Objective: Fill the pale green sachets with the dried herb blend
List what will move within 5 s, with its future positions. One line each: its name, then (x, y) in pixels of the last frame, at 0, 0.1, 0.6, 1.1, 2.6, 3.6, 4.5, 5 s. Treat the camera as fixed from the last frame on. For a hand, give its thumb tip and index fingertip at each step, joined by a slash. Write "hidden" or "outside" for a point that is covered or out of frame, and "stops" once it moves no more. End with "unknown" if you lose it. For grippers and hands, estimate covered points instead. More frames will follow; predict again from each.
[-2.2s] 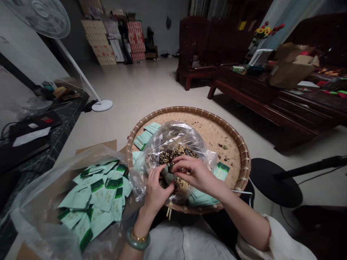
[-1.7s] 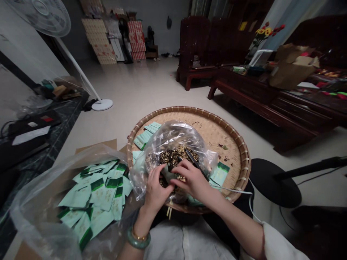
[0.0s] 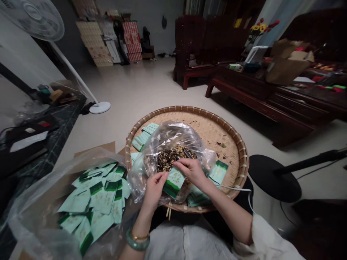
pale green sachet: (174, 183) (174, 184) (170, 175) (167, 174) (170, 177) (171, 176) (175, 183) (116, 187)
black handheld heat sealer: (191, 158) (191, 158) (192, 160) (194, 157) (184, 167) (186, 166) (193, 162) (193, 162)
left hand: (170, 174)/(172, 174) (172, 173)/(173, 172) (176, 177)/(174, 176) (173, 176)/(171, 175) (165, 175)/(171, 181) (167, 176)/(171, 181) (172, 179)/(174, 188) (129, 178)/(138, 161)
right hand: (174, 163)/(180, 173) (173, 165)/(178, 174) (186, 163)/(185, 155) (193, 166)/(192, 154) (185, 170)/(182, 170) (186, 170)/(183, 169) (175, 163)/(179, 169) (201, 197)/(195, 192)

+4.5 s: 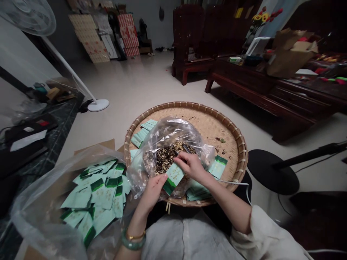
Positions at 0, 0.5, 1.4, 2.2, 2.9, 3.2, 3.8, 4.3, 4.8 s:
pale green sachet: (173, 178) (115, 184) (119, 192) stops
pale green sachet: hidden hidden (199, 182) (170, 179) (166, 169) (169, 172) (169, 171) (165, 171) (160, 170)
left hand: (170, 175)/(172, 184) (126, 176)/(135, 158) (156, 172)/(156, 163) (171, 177)/(170, 185) (161, 172)/(160, 169) (159, 171)/(161, 168) (168, 175)/(167, 162) (164, 175)/(163, 164) (160, 175)/(158, 164)
right hand: (173, 159)/(177, 165) (199, 191)/(193, 187) (194, 178)/(195, 182) (175, 168)/(166, 160) (174, 166)/(175, 170) (170, 171)/(169, 176) (169, 165)/(175, 176) (181, 165)/(178, 168) (176, 178)/(168, 163)

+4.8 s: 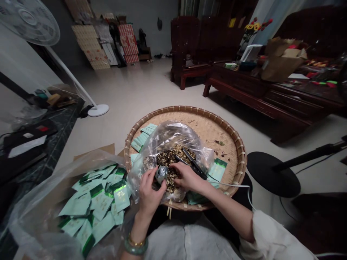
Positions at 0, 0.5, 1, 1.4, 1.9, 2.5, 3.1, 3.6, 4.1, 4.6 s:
handful of dried herb blend: hidden hidden (177, 171) (176, 170) (180, 165) (170, 168) hidden hidden hidden hidden
right hand: (177, 182)/(169, 166) (176, 185)/(167, 166) (176, 175)/(172, 166) (177, 172)/(174, 164) (182, 171)/(172, 160) (179, 171)/(165, 166) (171, 174)/(164, 165) (169, 173)/(166, 170) (168, 169)/(169, 170) (167, 170)/(166, 167)

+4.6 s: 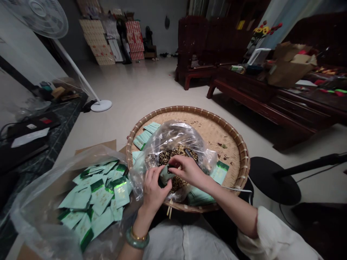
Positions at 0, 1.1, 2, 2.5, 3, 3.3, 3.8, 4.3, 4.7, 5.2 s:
pale green sachet: (166, 175) (166, 175) (166, 177) (169, 172) (175, 175) (177, 175) (172, 177) (171, 180) (169, 176) (169, 175)
black handheld heat sealer: (192, 157) (192, 157) (192, 157) (192, 157) (192, 157) (192, 157) (192, 157) (192, 157) (191, 162) (196, 164)
left hand: (166, 178)/(165, 166) (165, 178)/(163, 166) (171, 181)/(166, 166) (169, 183)/(167, 172) (175, 187)/(175, 176) (175, 176)/(175, 171) (170, 168)/(171, 168) (173, 170)/(174, 172) (176, 175)/(175, 172) (177, 177)/(176, 174)
right hand: (170, 170)/(169, 166) (171, 169)/(169, 170) (172, 171)/(169, 170) (178, 165)/(183, 170) (173, 171)/(183, 177) (173, 172)/(182, 172) (173, 166)/(176, 164) (172, 167)/(173, 169) (188, 166)/(186, 150) (192, 168)/(185, 158)

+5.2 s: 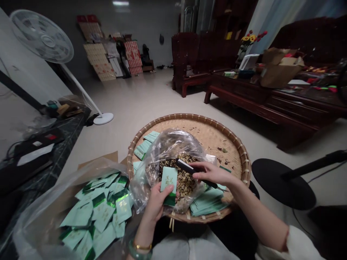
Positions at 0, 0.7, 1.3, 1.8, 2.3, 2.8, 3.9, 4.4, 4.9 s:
pale green sachet: (169, 185) (172, 181) (171, 181) (171, 181) (168, 178) (176, 186) hidden hidden hidden
black handheld heat sealer: (194, 172) (184, 168) (185, 169) (185, 169) (193, 162) (195, 171) stops
left hand: (176, 186)/(176, 183) (171, 185)/(174, 191) (168, 183)/(171, 189) (168, 184)/(171, 190) (164, 183)/(167, 188) (172, 187)/(174, 196) (153, 181)/(156, 174) (158, 182)/(159, 174) (161, 183)/(160, 175)
right hand: (191, 176)/(185, 166) (181, 172)/(178, 168) (183, 173)/(180, 168) (184, 172)/(180, 168) (192, 167)/(189, 159) (178, 167)/(180, 173) (203, 206)/(194, 202) (205, 211)/(195, 208) (200, 211)/(197, 206)

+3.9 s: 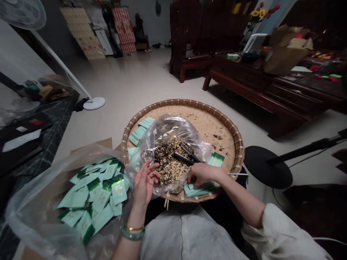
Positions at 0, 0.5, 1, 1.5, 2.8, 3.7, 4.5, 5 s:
pale green sachet: hidden hidden (201, 186) (200, 186) (167, 175) (163, 165) (169, 168) (169, 169)
left hand: (147, 166)/(151, 160) (153, 167)/(154, 160) (155, 169)/(155, 161) (157, 169)/(156, 161) (166, 170)/(165, 180) (160, 169)/(161, 169) (161, 174)/(164, 173) (166, 176)/(160, 159)
right hand: (196, 188)/(188, 185) (197, 192)/(188, 190) (193, 192)/(190, 188) (194, 183)/(193, 186) (170, 161)/(162, 155) (175, 161)/(170, 161) (176, 166)/(178, 170) (171, 165)/(175, 176)

